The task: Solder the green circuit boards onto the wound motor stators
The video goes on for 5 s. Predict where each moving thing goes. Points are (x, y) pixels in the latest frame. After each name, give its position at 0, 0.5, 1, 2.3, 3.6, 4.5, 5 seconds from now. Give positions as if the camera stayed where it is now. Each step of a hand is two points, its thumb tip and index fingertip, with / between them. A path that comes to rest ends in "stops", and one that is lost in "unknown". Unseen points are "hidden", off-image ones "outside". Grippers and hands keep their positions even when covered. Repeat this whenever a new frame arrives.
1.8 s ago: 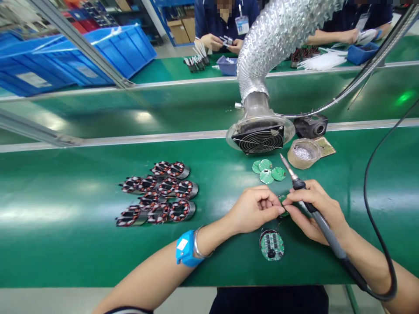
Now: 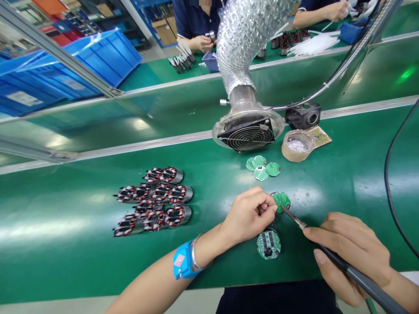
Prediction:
soldering iron: (344, 264) (347, 246) (306, 217) (362, 255) (374, 270) (305, 212) (313, 211)
wound motor stator: hidden hidden (274, 205) (285, 208) (284, 206) (284, 209) hidden
left hand: (272, 208)/(274, 211) (272, 207)/(274, 211) (266, 217)/(269, 218) (276, 211)/(278, 215) (275, 209)/(278, 216) (286, 209)/(277, 214) (286, 210)/(272, 212)
right hand: (321, 248)/(305, 236) (325, 232)/(317, 216) (289, 209)/(279, 200) (331, 234)/(327, 217) (342, 251)/(330, 238) (292, 214)/(283, 200) (291, 201)/(283, 199)

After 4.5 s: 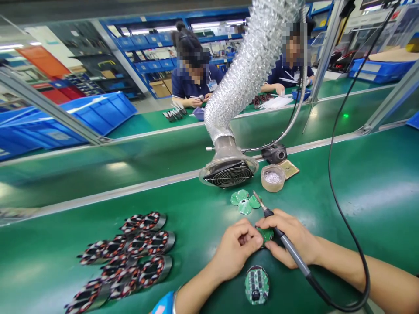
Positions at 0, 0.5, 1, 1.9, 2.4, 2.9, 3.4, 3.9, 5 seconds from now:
soldering iron: (283, 238) (283, 235) (274, 228) (286, 238) (311, 255) (309, 254) (308, 252) (306, 221) (280, 229)
round green circuit board: (266, 233) (261, 232) (256, 231) (261, 230) (263, 230) (263, 229) (263, 229) (264, 230) (259, 232)
wound motor stator: (264, 239) hidden hidden hidden hidden hidden hidden (260, 235) (252, 235)
left hand: (266, 239)/(260, 246) (267, 239)/(255, 244) (267, 239)/(256, 244) (254, 233)/(255, 237) (254, 232)/(255, 237) (254, 232)/(255, 237) (254, 232)/(255, 238) (255, 237)/(256, 234) (261, 244)/(257, 228)
right hand: (273, 243)/(262, 229) (267, 229)/(258, 228) (265, 230)/(252, 226) (272, 236)/(261, 225) (299, 253)/(279, 237) (296, 254)/(280, 247) (294, 251)/(279, 250) (284, 214)/(279, 207) (264, 242)/(260, 230)

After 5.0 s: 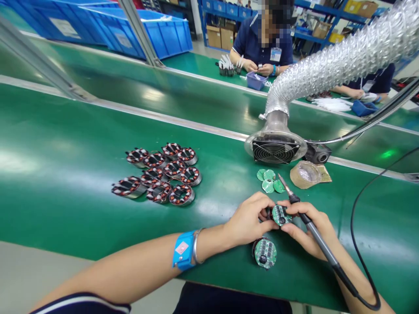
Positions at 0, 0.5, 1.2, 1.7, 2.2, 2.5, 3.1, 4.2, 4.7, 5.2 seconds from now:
soldering iron: (309, 224) (308, 224) (304, 230) (302, 234) (303, 230) (304, 225) (289, 230) (286, 231) (284, 234) (297, 231)
wound motor stator: (272, 215) (276, 213) (270, 214) (269, 215) (269, 216) (272, 221) (273, 222) (275, 222) (273, 215) (271, 214)
left hand: (276, 226)/(277, 211) (276, 222)/(280, 212) (273, 220)/(275, 212) (272, 220)/(278, 210) (272, 220)/(278, 211) (284, 237)/(287, 210) (277, 226)/(279, 211) (284, 229)/(285, 202) (274, 220)/(279, 205) (266, 209)/(272, 206)
right hand: (284, 226)/(287, 214) (288, 222)/(287, 213) (285, 223)/(282, 213) (286, 226)/(280, 218) (287, 223)/(283, 212) (280, 229)/(284, 209) (274, 231)/(281, 215) (279, 229)/(283, 207) (277, 226)/(283, 205) (274, 225)/(284, 211)

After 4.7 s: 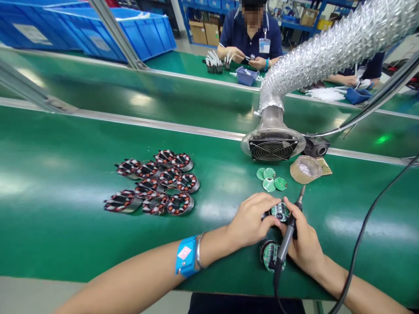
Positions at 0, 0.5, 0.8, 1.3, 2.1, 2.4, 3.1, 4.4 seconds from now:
soldering iron: (289, 232) (302, 228) (300, 227) (300, 227) (326, 225) (308, 228) (317, 228) (310, 222)
round green circuit board: (280, 211) (281, 212) (281, 213) (282, 211) hidden hidden (291, 210) (254, 227)
wound motor stator: (276, 215) (274, 213) (274, 213) (277, 212) (292, 216) (299, 220) (310, 222) (276, 234)
left hand: (278, 220)/(282, 203) (269, 209)/(275, 204) (269, 204)/(273, 210) (267, 220)/(279, 216) (275, 200)/(286, 212) (286, 212)/(289, 216) (290, 220)/(291, 209) (249, 243)/(271, 221)
right hand: (282, 224)/(286, 203) (279, 224)/(288, 209) (279, 224)/(287, 209) (280, 222)/(286, 207) (304, 212)/(306, 202) (289, 222)/(292, 204) (296, 216)/(295, 198) (298, 217)/(297, 205)

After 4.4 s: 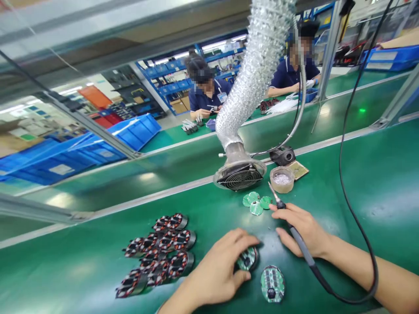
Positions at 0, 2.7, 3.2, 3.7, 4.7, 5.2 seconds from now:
soldering iron: (293, 229) (292, 213) (274, 252) (275, 252) (296, 245) (291, 250)
wound motor stator: (250, 258) (162, 184) stops
wound motor stator: (181, 264) (192, 259) (245, 250) (255, 250) (275, 241) (274, 244)
wound motor stator: (184, 240) (184, 240) (197, 246) (211, 252) stops
left hand: (246, 277)/(260, 244) (210, 261)/(189, 232) (229, 253)/(246, 246) (264, 258)/(251, 220) (257, 247)/(260, 239) (244, 244)/(242, 251)
right hand: (283, 229)/(273, 219) (284, 226)/(281, 215) (262, 267)/(252, 241) (268, 259)/(257, 241) (277, 253)/(275, 230) (277, 257)/(271, 237)

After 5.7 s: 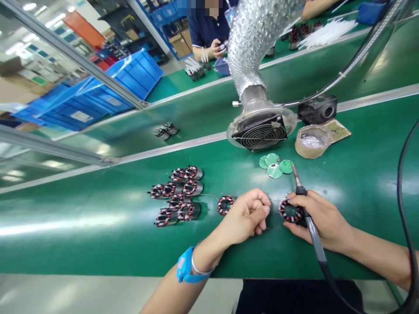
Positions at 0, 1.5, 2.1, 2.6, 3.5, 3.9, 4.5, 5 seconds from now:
soldering iron: (310, 220) (341, 215) (337, 228) (326, 216) (374, 253) (368, 286) (366, 281) (328, 228)
wound motor stator: (291, 210) (301, 215) (296, 216) (295, 212) (297, 214) (296, 214) (296, 215) (291, 217)
round green circuit board: (286, 166) (287, 171) (302, 213) (298, 207) (297, 208) (296, 208) (296, 209) (293, 209)
left hand: (273, 208)/(267, 208) (285, 174)/(286, 171) (283, 202)/(280, 194) (300, 219)/(290, 216) (292, 216)/(289, 218) (289, 215)/(288, 218) (289, 215)/(287, 218) (283, 222)/(286, 223)
right hand: (292, 220)/(288, 204) (310, 208)/(316, 195) (308, 223)/(308, 205) (303, 220)/(294, 198) (341, 230)/(322, 206) (340, 258)/(320, 245) (348, 260)/(323, 243) (307, 217)/(296, 209)

